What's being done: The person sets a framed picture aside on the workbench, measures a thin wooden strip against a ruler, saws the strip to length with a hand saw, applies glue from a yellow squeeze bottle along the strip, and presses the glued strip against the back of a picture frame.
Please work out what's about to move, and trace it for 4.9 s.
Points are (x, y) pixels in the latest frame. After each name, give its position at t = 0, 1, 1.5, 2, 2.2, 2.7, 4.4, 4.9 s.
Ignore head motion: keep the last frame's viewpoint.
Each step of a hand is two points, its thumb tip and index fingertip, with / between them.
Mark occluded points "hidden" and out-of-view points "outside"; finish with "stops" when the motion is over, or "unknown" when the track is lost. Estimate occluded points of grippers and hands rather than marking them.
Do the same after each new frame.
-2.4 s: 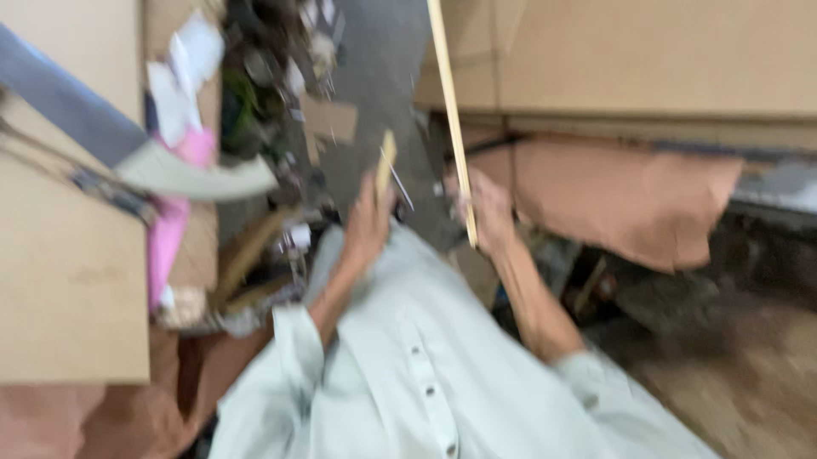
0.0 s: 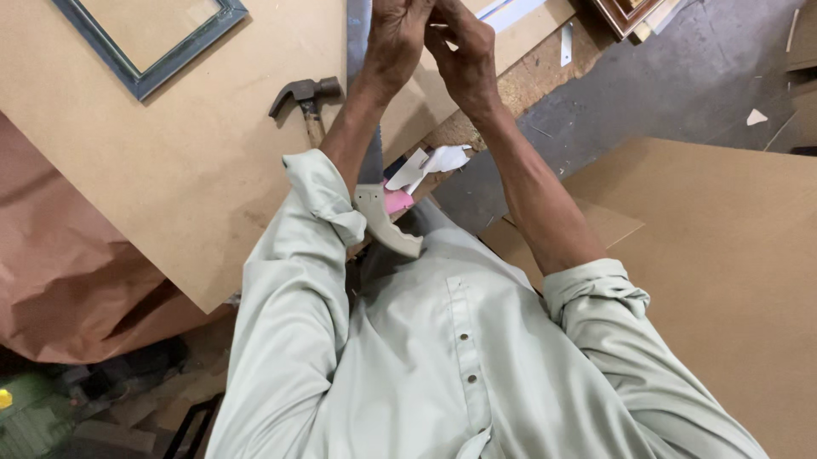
hand saw with pale handle: (365, 147) (365, 147) (365, 147) (429, 155) (554, 223) (399, 243) (384, 275) (375, 199)
thin pale wooden strip: hidden hidden hidden hidden (325, 146) (272, 183) hidden (363, 154)

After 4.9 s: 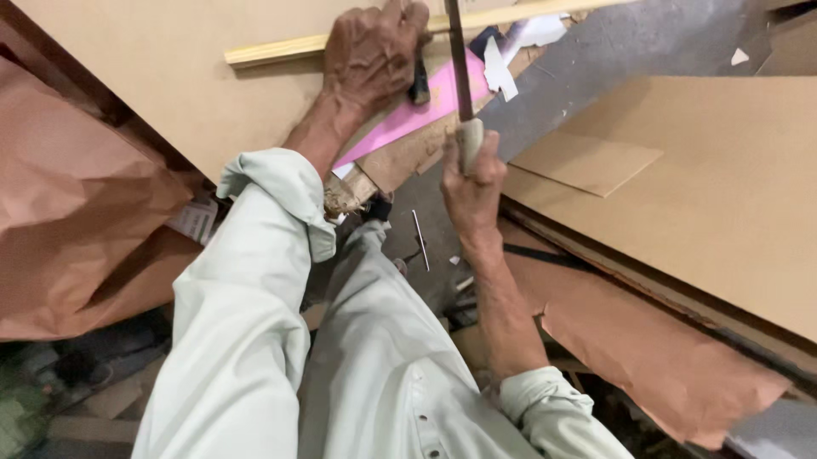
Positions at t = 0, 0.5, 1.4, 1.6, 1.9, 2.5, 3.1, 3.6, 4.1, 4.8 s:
hand saw with pale handle: (460, 70) (483, 170) (472, 164) (481, 156) (474, 126) (470, 52) (475, 143) (471, 73) outside outside
thin wooden strip: (287, 59) (299, 56) (321, 51) (318, 44) (320, 42) (321, 38) (322, 40) (325, 38) (330, 52) (340, 2)
thin pale wooden strip: (428, 26) (395, 30) (330, 39) (324, 31) (324, 32) (457, 26) (448, 28) (333, 24) (339, 28) outside
right hand: (461, 183)/(475, 181) (481, 276)/(492, 270) (473, 273)/(485, 267) (476, 254)/(487, 246) (466, 203)/(479, 199) (464, 167)/(480, 164) (469, 224)/(484, 214) (461, 168)/(476, 165) (517, 91)/(540, 76) unknown

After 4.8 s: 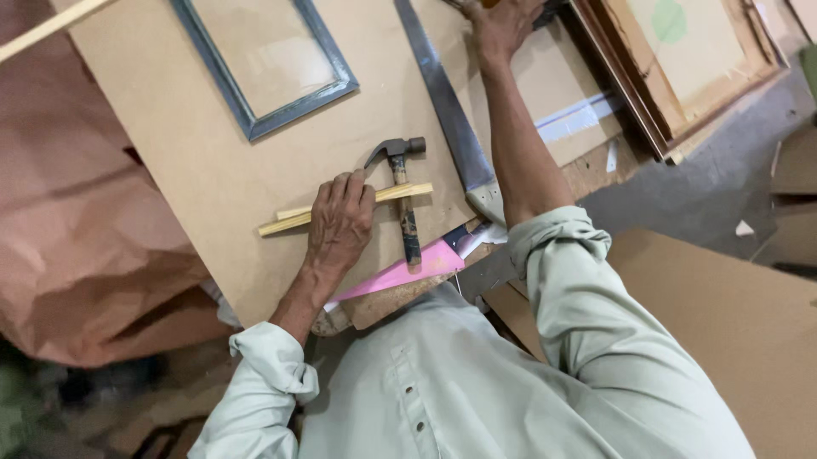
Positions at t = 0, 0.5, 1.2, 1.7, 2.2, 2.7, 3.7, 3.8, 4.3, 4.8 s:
yellow glue bottle with red nozzle: hidden hidden (559, 142) (542, 219) (522, 222) (520, 236) (495, 253) (499, 240) (477, 271) (455, 304)
thin wooden strip: (351, 207) (389, 197) (419, 266) (393, 248) (390, 252) (388, 256) (386, 228) (388, 228) (386, 214) (385, 198)
left hand: (365, 201)/(366, 189) (376, 156)/(395, 143) (421, 231)/(435, 227) (392, 221)/(407, 202) (390, 224)/(407, 205) (391, 229)/(408, 207) (385, 204)/(405, 183) (386, 201)/(406, 179) (381, 188)/(403, 168) (379, 174)/(398, 153)

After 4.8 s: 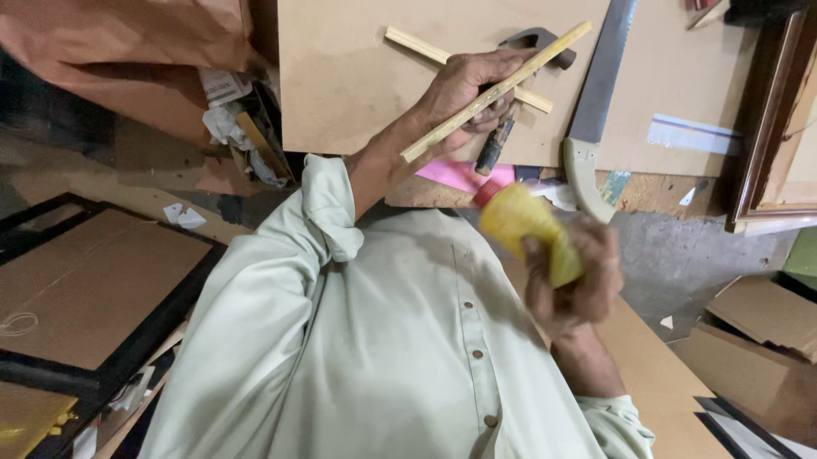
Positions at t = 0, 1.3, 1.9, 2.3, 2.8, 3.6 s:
yellow glue bottle with red nozzle: (526, 229) (715, 100) (619, 54) stops
thin wooden strip: (497, 91) hidden hidden hidden outside outside
right hand: (544, 223)/(577, 221) (689, 122)/(712, 104) (596, 76)/(661, 56) outside outside outside

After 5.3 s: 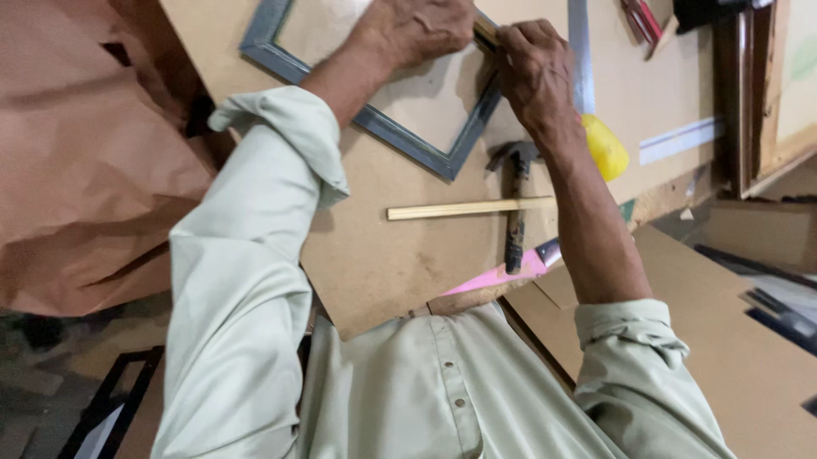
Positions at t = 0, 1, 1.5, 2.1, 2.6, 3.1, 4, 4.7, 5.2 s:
yellow glue bottle with red nozzle: (605, 148) (605, 148) (605, 148) (660, 182) (747, 257) (715, 250) (680, 267) (681, 282) (662, 304)
thin pale wooden strip: (472, 208) (472, 208) (487, 210) (486, 224) (514, 226) (530, 238) (537, 250) (536, 230) (533, 225)
left hand: (451, 10)/(445, 14) (458, 2)/(455, 2) (470, 199)/(472, 183) (489, 231)/(491, 206) (523, 214)/(524, 189) (540, 217)/(552, 192) (550, 228)/(566, 204) (543, 209)/(564, 190) (539, 201)/(565, 186)
right hand: (505, 50)/(502, 39) (511, 53)/(511, 42) (618, 188)/(682, 151) (663, 181)/(727, 162) (742, 255)/(781, 237) (716, 249)/(742, 239) (684, 261)/(716, 246) (680, 282)/(702, 268) (674, 301)/(696, 284)

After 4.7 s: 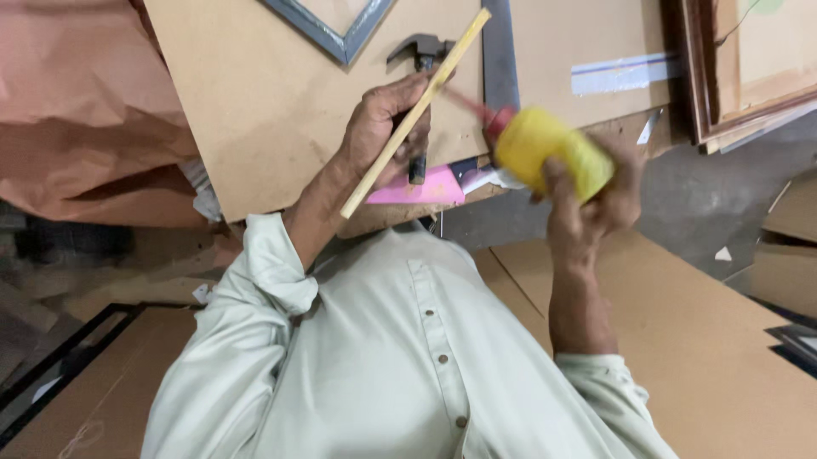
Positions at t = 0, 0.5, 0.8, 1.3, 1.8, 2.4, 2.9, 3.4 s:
yellow glue bottle with red nozzle: (549, 154) (517, 173) (476, 220) (468, 219) (452, 239) (453, 224) (446, 238) (457, 215)
thin pale wooden strip: (416, 112) (416, 102) (414, 86) (419, 82) (417, 78) stops
left hand: (418, 83)/(449, 72) (413, 72)/(444, 64) (407, 59)/(442, 62) (407, 56)/(441, 57) (407, 52)/(440, 41) (405, 46)/(439, 33) stops
right hand: (554, 162)/(578, 145) (538, 173)/(563, 155) (505, 204)/(533, 182) (491, 212)/(523, 189) (489, 224)/(514, 203) (486, 216)/(511, 186) (479, 222)/(509, 192) (491, 207)/(517, 180)

